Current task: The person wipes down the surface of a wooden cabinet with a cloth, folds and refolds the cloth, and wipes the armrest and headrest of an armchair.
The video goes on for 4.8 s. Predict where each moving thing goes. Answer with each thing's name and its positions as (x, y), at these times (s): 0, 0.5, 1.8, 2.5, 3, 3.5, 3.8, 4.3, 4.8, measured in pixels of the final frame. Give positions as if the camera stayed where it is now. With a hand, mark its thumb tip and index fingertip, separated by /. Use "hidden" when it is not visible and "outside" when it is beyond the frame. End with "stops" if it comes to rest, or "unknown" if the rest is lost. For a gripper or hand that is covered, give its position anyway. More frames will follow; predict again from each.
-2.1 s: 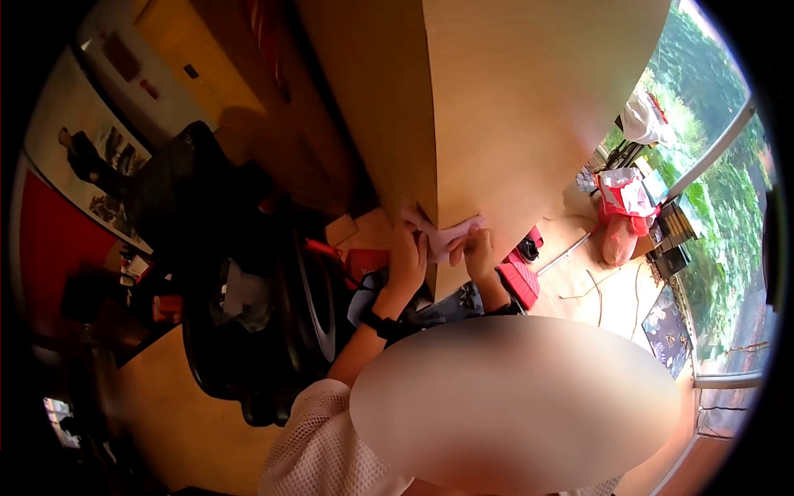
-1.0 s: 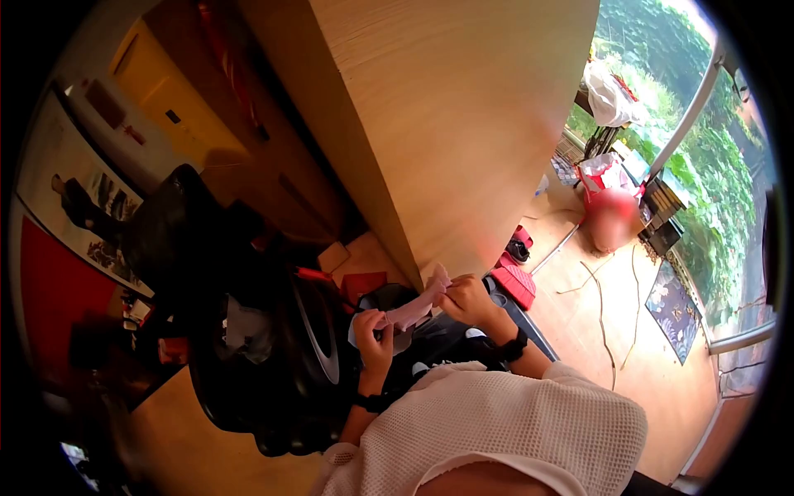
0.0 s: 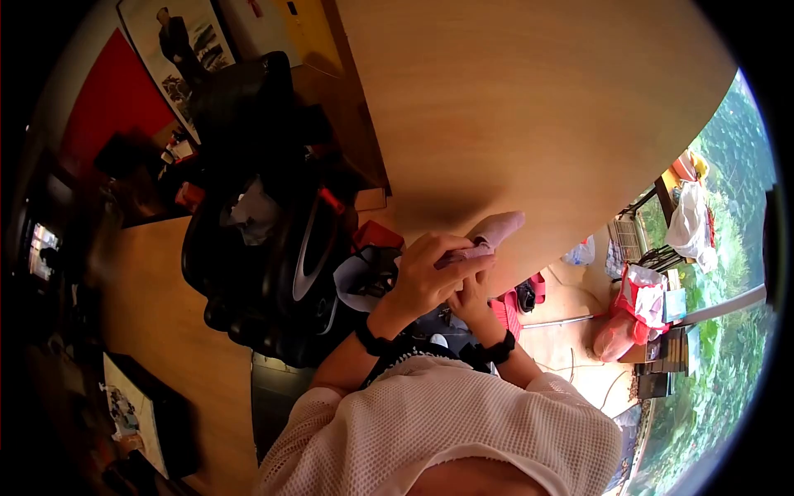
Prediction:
pink cleaning cloth: (483, 239) (457, 188) (440, 234) (443, 261) (445, 292) (437, 290) (433, 286) (447, 270) (447, 270)
left hand: (467, 266)/(484, 254) (453, 242)/(441, 204) (409, 256)/(422, 243) (427, 268)/(429, 253) (440, 278)/(438, 271) (430, 270)/(430, 264) (421, 264)/(419, 257) (410, 256)/(411, 241) (406, 260)/(401, 237)
right hand: (440, 278)/(452, 250) (439, 219)/(441, 193) (450, 254)/(443, 236) (466, 265)/(461, 256) (471, 285)/(466, 272) (465, 273)/(461, 261) (468, 273)/(465, 262) (492, 259)/(485, 252) (500, 252)/(492, 245)

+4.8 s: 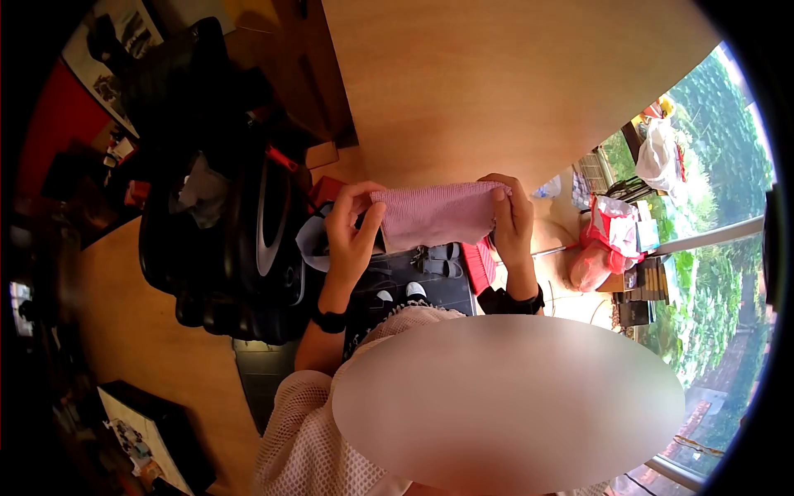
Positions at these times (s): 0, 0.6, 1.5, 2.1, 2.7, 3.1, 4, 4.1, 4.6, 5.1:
pink cleaning cloth: (437, 213) (456, 212) (417, 216) (429, 222) (436, 228) (437, 218) (442, 225) (444, 219) (423, 198) (426, 166)
left hand: (386, 209)/(375, 182) (421, 235)/(430, 235) (392, 238)/(393, 221) (398, 237)/(400, 225) (374, 224)/(392, 222) (379, 209)/(378, 192) (384, 219)/(392, 206) (389, 205)/(393, 187) (362, 179)/(374, 169) (388, 175)/(369, 166)
right hand: (496, 187)/(484, 180) (522, 166)/(481, 168) (461, 221)/(455, 188) (463, 210)/(462, 170) (500, 205)/(496, 158) (493, 204)/(481, 169) (506, 213)/(479, 188) (498, 201)/(475, 171) (476, 173)/(466, 168) (482, 149)/(487, 142)

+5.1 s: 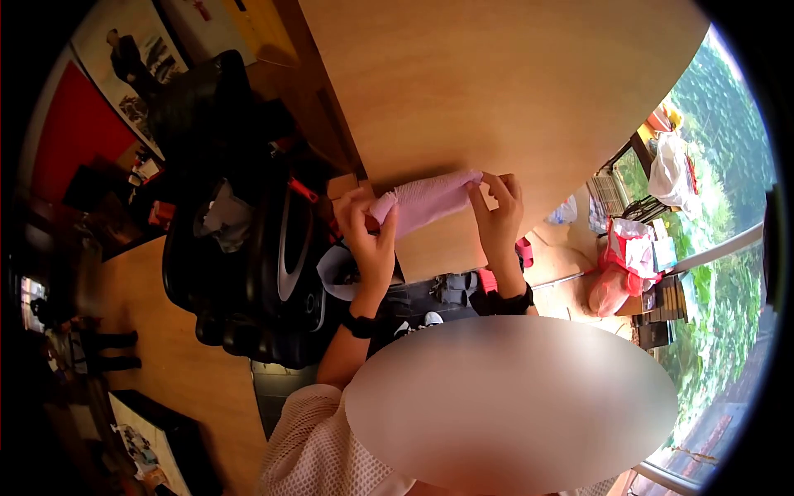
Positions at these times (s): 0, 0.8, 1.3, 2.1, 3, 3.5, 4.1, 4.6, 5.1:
pink cleaning cloth: (428, 200) (414, 185) (415, 76) (435, 149) outside (666, 52) (604, 128) (607, 121) (550, 147)
left hand: (394, 208)/(377, 200) (388, 206)/(365, 191) (426, 132)/(373, 82) (423, 188)/(407, 148) (564, 66)/outside (677, 100)/(659, 39) (608, 168)/(589, 129) (629, 157)/(603, 117) (570, 177)/(534, 147)
right hand: (480, 181)/(485, 174) (403, 202)/(411, 176) (398, 100)/(401, 56) (410, 170)/(430, 137) (495, 8)/outside (651, 57)/(661, 29) (591, 139)/(596, 120) (590, 129)/(592, 103) (535, 165)/(535, 141)

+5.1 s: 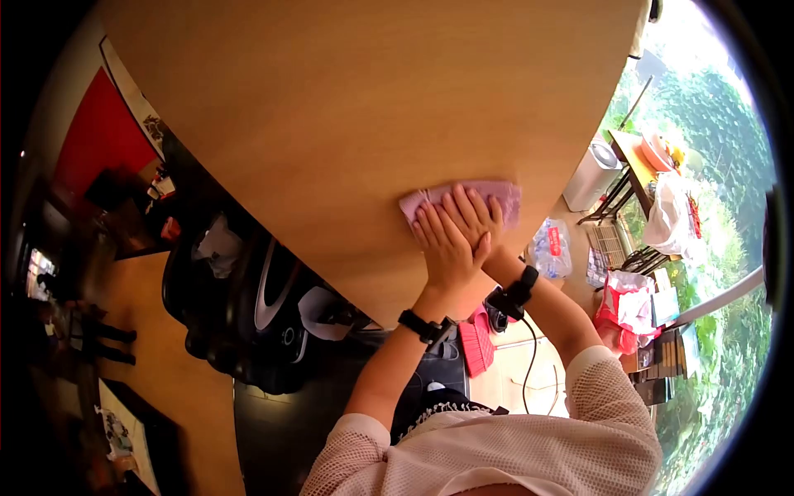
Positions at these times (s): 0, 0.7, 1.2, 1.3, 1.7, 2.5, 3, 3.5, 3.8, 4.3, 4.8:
pink cleaning cloth: (460, 203) (349, 250) (428, 254) (461, 256) (538, 160) outside (412, 51) (194, 3) (234, 132) hidden hidden
left hand: (489, 235)/(433, 205) (354, 265)/(315, 266) (453, 269)/(407, 260) (486, 277)/(449, 256) (555, 209)/(549, 158) unknown
right hand: (445, 224)/(442, 198) (337, 282)/(309, 264) (425, 279)/(404, 261) (459, 276)/(449, 261) (526, 167)/(552, 137) unknown

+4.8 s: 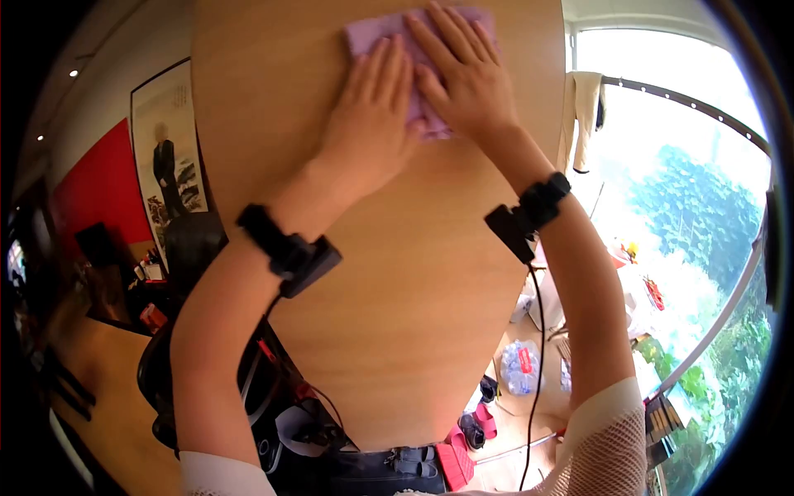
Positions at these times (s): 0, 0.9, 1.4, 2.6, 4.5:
pink cleaning cloth: (422, 72) (497, 21) (280, 19) hidden hidden
left hand: (421, 119)/(408, 57) (473, 52)/outside (250, 55)/outside (308, 96)/(265, 30) (522, 178)/(505, 129)
right hand: (434, 63)/(427, 15) (494, 11)/outside (256, 2)/outside (286, 62)/(280, 20) (499, 163)/(502, 125)

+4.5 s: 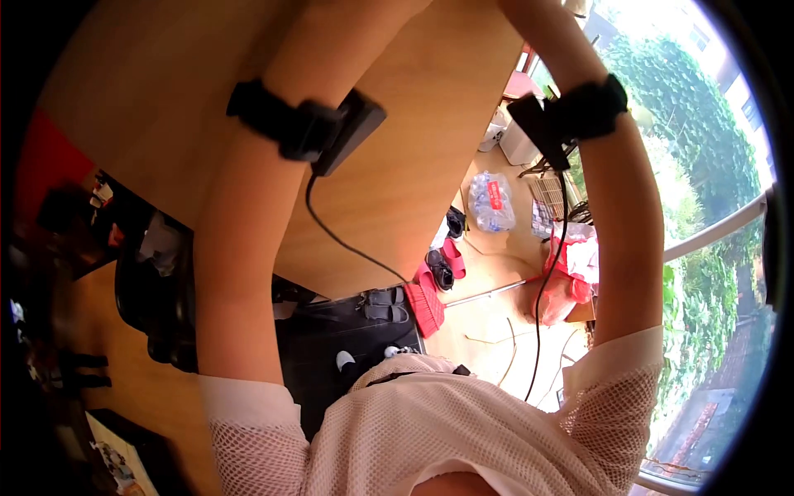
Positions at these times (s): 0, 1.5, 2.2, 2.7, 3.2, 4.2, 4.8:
pink cleaning cloth: hidden (193, 180) (238, 189) (321, 227) (317, 150) (435, 183) (375, 218)

